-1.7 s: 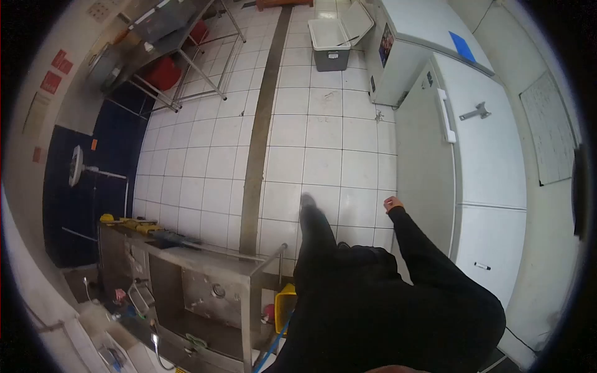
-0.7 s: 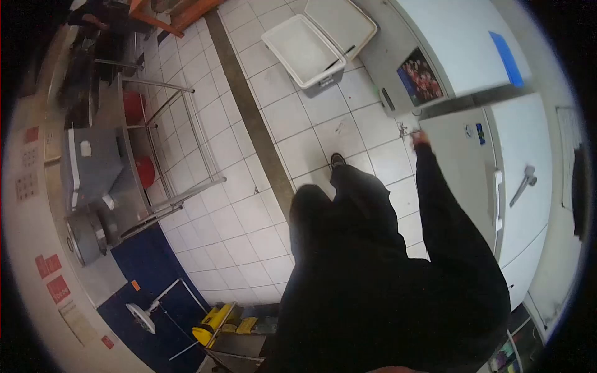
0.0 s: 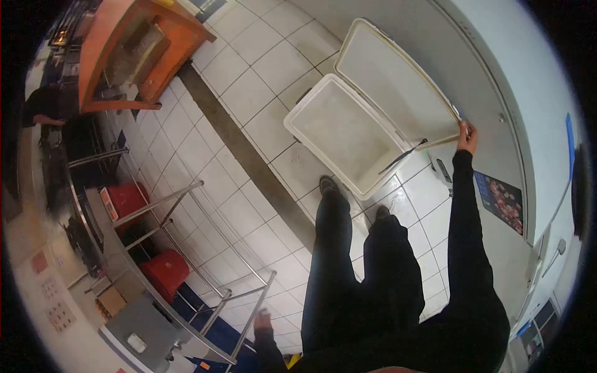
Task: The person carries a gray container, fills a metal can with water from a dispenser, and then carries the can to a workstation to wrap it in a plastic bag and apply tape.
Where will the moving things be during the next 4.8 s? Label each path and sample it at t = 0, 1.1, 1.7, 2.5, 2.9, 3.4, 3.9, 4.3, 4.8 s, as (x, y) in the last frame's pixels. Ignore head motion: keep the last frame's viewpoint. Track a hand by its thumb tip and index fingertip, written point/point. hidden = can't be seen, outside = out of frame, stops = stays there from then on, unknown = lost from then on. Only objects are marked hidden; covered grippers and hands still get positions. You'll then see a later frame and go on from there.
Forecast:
gray cooler box with hinged lid: (349, 135) (334, 159) (345, 158) (320, 134) (280, 40) outside outside outside outside
left hand: (269, 310)/(266, 306) (306, 92)/(303, 95) (313, 85)/(304, 93) (150, 66)/(162, 77) outside/(135, 4) outside unknown
right hand: (460, 122)/(467, 121) (400, 177)/(395, 180) (405, 167)/(398, 163) (443, 133)/(432, 125) outside outside outside unknown

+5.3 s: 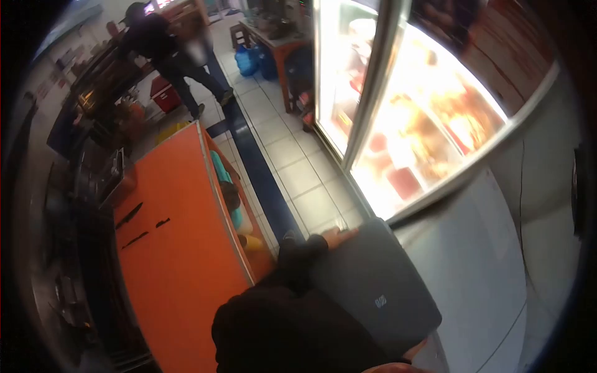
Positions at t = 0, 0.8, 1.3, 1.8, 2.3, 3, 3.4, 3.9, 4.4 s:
gray cooler box with hinged lid: (376, 291) (294, 149) (270, 92) (257, 59) (276, 43) (303, 25) (321, 27) (332, 32) (323, 32)
left hand: (353, 228)/(337, 232) (262, 111)/(262, 127) (225, 86)/(229, 99) (236, 50)/(237, 60) (280, 30)/(280, 39) (328, 24)/(326, 34) (351, 28)/(350, 38) (361, 34)/(363, 37) (285, 34)/(288, 33)
right hand: (427, 327)/(421, 317) (382, 194)/(375, 190) (335, 89)/(328, 98) (310, 70)/(306, 78) (298, 80)/(298, 84) (285, 53)/(289, 62) (300, 45)/(300, 54) (311, 50)/(309, 59) (316, 45)/(312, 58)

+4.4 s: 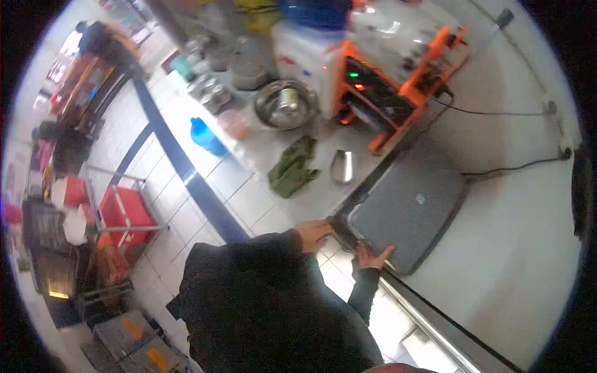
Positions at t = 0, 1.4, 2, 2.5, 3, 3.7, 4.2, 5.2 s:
gray cooler box with hinged lid: (410, 205) (380, 189) stops
metal drink can: (288, 101) (284, 100) (284, 93) (290, 95) (284, 99) (287, 101) (284, 95) (284, 115)
left hand: (327, 238)/(331, 229) (169, 260)/(170, 261) (170, 222)/(170, 223) (174, 226)/(175, 229) (164, 213)/(165, 214) (170, 219)/(172, 222) stops
right hand: (394, 246)/(373, 243) (277, 103)/(295, 103) (278, 94)/(294, 80) (289, 88)/(302, 92) (278, 99)/(294, 92) (287, 106)/(297, 97) (285, 98)/(292, 88) (281, 120)/(290, 110)

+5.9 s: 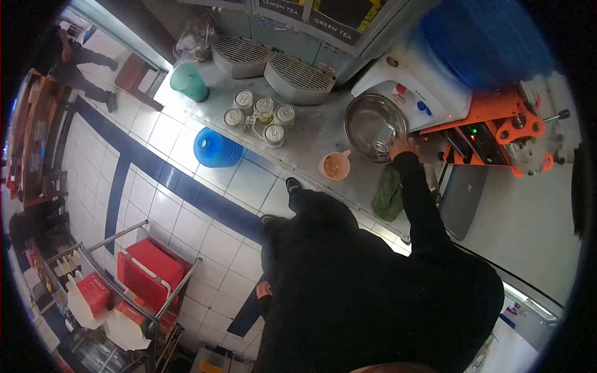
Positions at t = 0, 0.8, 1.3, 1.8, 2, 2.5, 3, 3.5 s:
metal drink can: (384, 144) (382, 137) (385, 142) (386, 146) (387, 140) (384, 138) (387, 134) (384, 131)
left hand: (261, 276)/(262, 275) (260, 276)/(260, 278) (261, 278)/(261, 279) (261, 278)/(261, 279) (261, 281)/(261, 280) (271, 289)/(272, 288) (290, 295)/(288, 298) (275, 293)/(279, 296)
right hand: (392, 144)/(394, 137) (388, 145)/(392, 135) (391, 147)/(394, 136) (396, 145)/(397, 134) (394, 147)/(396, 137) (390, 148)/(392, 136) (390, 142)/(395, 134) (381, 125)/(385, 112)

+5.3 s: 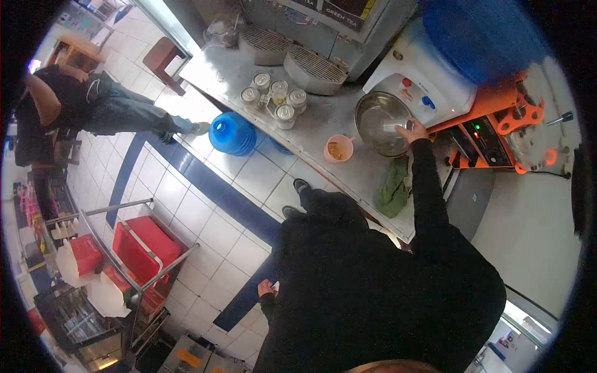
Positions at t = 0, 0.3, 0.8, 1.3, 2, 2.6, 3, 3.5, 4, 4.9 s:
metal drink can: (396, 129) (392, 124) (385, 136) (391, 137) (390, 133) (384, 113) (379, 111) stops
left hand: (268, 277)/(267, 275) (268, 278)/(268, 276) (273, 276)/(272, 274) (273, 277)/(273, 276) (273, 277)/(274, 276) (271, 276)/(269, 274) (266, 275)/(267, 273) (269, 274)/(272, 275) (347, 189)/(350, 189) (371, 141)/(374, 144)
right hand: (398, 124)/(409, 116) (383, 128)/(391, 116) (391, 130)/(390, 120) (403, 145)/(401, 135) (395, 141)/(396, 131) (386, 120)/(385, 108) (404, 85)/(410, 82) (400, 82)/(401, 86) (405, 80)/(401, 82) (405, 87)/(403, 89)

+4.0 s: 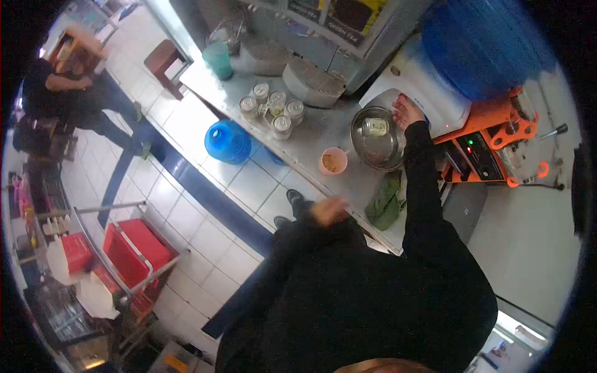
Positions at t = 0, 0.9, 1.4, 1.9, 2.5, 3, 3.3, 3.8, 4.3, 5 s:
metal drink can: (376, 127) (376, 127) (376, 127) (376, 127) (373, 124) (381, 118) (382, 116) (380, 116) (385, 120) (387, 116)
left hand: (340, 201)/(343, 201) (365, 155)/(368, 157) (365, 155)/(370, 159) (365, 154)/(370, 160) (370, 161)/(375, 169) (374, 175)/(378, 183) (393, 156)/(394, 159) (401, 97)/(397, 97) (413, 101)/(404, 95) (407, 101)/(395, 100)
right hand: (401, 95)/(397, 98) (401, 102)/(399, 105) (403, 101)/(399, 103) (396, 106)/(393, 107) (379, 122)/(391, 120) (380, 118)/(390, 114) (380, 124)/(391, 114) (376, 121)/(385, 110) (379, 123)/(392, 116) (380, 118)/(400, 117)

